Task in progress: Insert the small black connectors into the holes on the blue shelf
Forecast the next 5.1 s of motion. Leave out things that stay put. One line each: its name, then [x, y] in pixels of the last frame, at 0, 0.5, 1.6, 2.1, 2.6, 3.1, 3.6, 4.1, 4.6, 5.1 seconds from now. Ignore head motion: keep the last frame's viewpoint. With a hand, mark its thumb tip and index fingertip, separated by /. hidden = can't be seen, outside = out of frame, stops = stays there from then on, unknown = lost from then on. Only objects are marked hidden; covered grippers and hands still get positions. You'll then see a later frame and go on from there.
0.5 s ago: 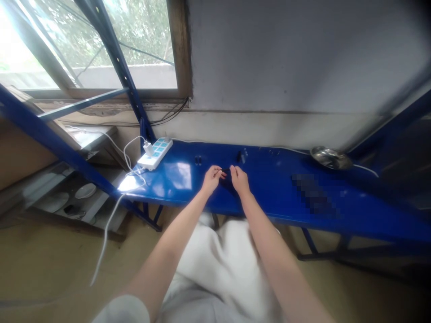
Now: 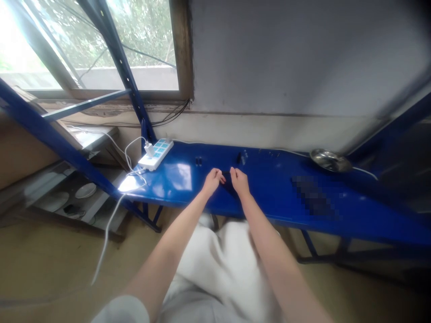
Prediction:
small black connector: [224, 173] [224, 173] [223, 173] [221, 175] [222, 173] [225, 173] [239, 163] stops
small clear plastic sleeve: hidden hidden [224, 169] [220, 168] [223, 170] hidden hidden hidden [246, 163] [247, 168]
right hand: [232, 169]/[235, 179] [232, 169]/[233, 179] [232, 169]/[230, 172] [223, 174]/[221, 177] [222, 175]/[220, 175] [225, 175]/[228, 177] [238, 165]/[239, 167] [238, 166]/[242, 169] [239, 165]/[244, 168] [245, 170]/[248, 168]

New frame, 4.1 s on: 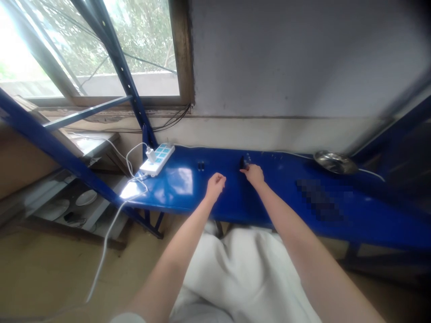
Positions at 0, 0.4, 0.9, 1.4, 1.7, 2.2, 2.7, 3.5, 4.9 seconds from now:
small black connector: [203, 166] [203, 166] [203, 166] [205, 165] [207, 164] [209, 163] [231, 163] [216, 165] [241, 168]
small clear plastic sleeve: hidden hidden hidden hidden hidden hidden hidden [229, 166] [249, 171]
left hand: [225, 178]/[224, 182] [225, 178]/[224, 181] [224, 179]/[224, 180] [203, 165]/[205, 160] [204, 165]/[205, 161] [212, 160]/[212, 161] [231, 164]/[232, 162] [216, 158]/[217, 164] [243, 171]/[243, 171]
right hand: [241, 170]/[245, 172] [243, 169]/[247, 172] [248, 174]/[251, 171] [245, 184]/[244, 180] [237, 181]/[235, 178] [242, 176]/[239, 177] unknown

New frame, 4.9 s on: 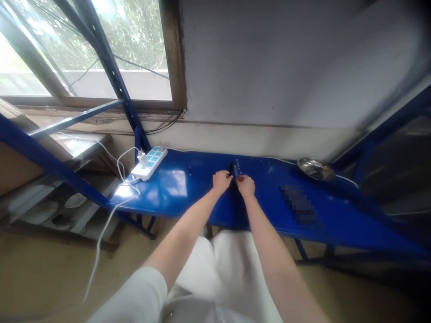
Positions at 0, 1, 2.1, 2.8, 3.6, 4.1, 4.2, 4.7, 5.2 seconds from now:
small black connector: [190, 170] [190, 170] [210, 170] [197, 181] [225, 177] [229, 179] [229, 179] [230, 177] [213, 166]
small clear plastic sleeve: hidden hidden [218, 171] [208, 180] [243, 173] [241, 182] [241, 182] [240, 182] [236, 173]
left hand: [232, 177]/[232, 177] [226, 174]/[221, 171] [208, 171]/[210, 168] [199, 180]/[198, 176] [228, 178]/[225, 177] [231, 181]/[229, 181] [231, 181]/[229, 181] [228, 182]/[232, 176] [219, 167]/[219, 166]
right hand: [238, 180]/[238, 180] [238, 179]/[238, 180] [221, 167]/[218, 177] [210, 182]/[208, 180] [241, 178]/[242, 178] [240, 183]/[239, 182] [239, 183]/[239, 183] [239, 183]/[239, 183] [234, 177]/[234, 179]

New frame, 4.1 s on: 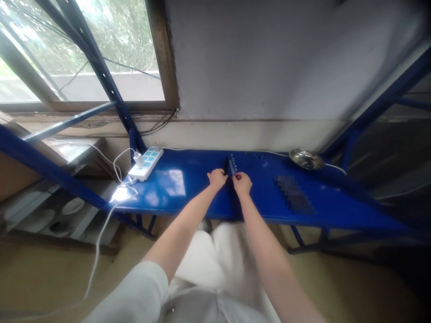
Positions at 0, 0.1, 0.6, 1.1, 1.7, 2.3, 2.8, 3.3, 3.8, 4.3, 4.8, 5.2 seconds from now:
small black connector: [225, 174] [225, 174] [226, 172] [209, 161] [205, 164] [209, 168] [192, 171] [189, 170] stops
small clear plastic sleeve: [236, 176] [236, 176] [236, 176] [231, 168] [218, 167] hidden hidden hidden hidden hidden hidden hidden
left hand: [227, 176]/[225, 176] [227, 176]/[225, 177] [224, 177]/[228, 171] [215, 162]/[214, 161] [210, 165]/[210, 164] [213, 169]/[211, 170] [194, 172]/[193, 174] [189, 171]/[190, 172] [191, 172]/[190, 173] [192, 172]/[190, 173] [215, 179]/[215, 175] [224, 177]/[226, 166]
right hand: [235, 177]/[235, 176] [235, 177]/[235, 177] [235, 177]/[235, 178] [229, 172]/[230, 173] [220, 170]/[219, 171] [213, 171]/[214, 174] [218, 178]/[216, 173] [221, 180]/[218, 177] [224, 179]/[221, 177] [229, 178]/[226, 176] [239, 179]/[238, 178] [234, 175]/[235, 174]

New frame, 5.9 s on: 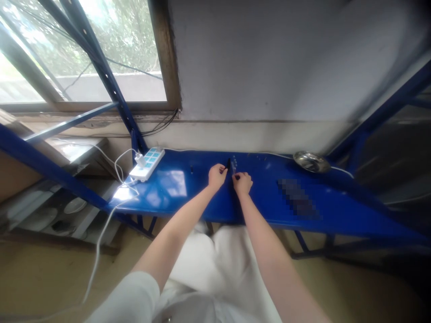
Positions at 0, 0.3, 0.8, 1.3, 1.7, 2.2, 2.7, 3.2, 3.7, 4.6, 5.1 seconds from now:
small black connector: [226, 169] [224, 169] [217, 171] [220, 170] [197, 167] stops
small clear plastic sleeve: [236, 176] [234, 177] [229, 177] [226, 175] hidden hidden hidden hidden hidden hidden hidden
left hand: [226, 170]/[225, 170] [224, 170]/[223, 170] [219, 171]/[219, 171] [220, 171]/[221, 172] [198, 164]/[199, 166] [195, 164]/[196, 166] [194, 164]/[196, 166] [194, 165]/[195, 166] [194, 167]/[196, 166] [228, 174]/[231, 164] [223, 170]/[225, 170]
right hand: [235, 176]/[234, 177] [233, 177]/[232, 178] [229, 179]/[228, 181] [226, 178]/[225, 178] [227, 177]/[225, 176] [227, 177]/[226, 176] [228, 177]/[226, 176] [228, 177]/[226, 177] [229, 177]/[226, 177] [231, 178]/[231, 175] [229, 177]/[230, 172]

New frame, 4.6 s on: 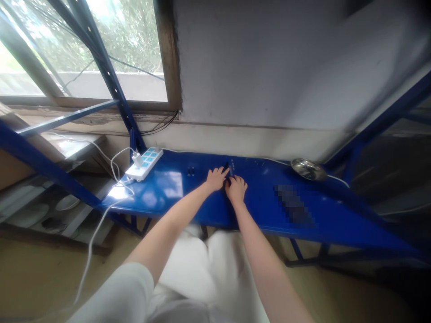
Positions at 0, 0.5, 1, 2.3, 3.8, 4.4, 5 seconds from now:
small black connector: hidden [223, 172] [210, 178] [206, 177] [218, 180] [199, 172] [198, 172]
small clear plastic sleeve: hidden hidden [232, 175] [216, 177] hidden hidden hidden
left hand: [225, 177]/[229, 168] [221, 173]/[223, 173] [211, 178]/[210, 178] [204, 181]/[205, 176] [195, 185]/[198, 178] stops
right hand: [228, 182]/[228, 178] [226, 181]/[228, 176] [226, 180]/[228, 175] [222, 182]/[219, 183] [216, 180]/[217, 180] [199, 175]/[199, 176] [205, 177]/[206, 176]

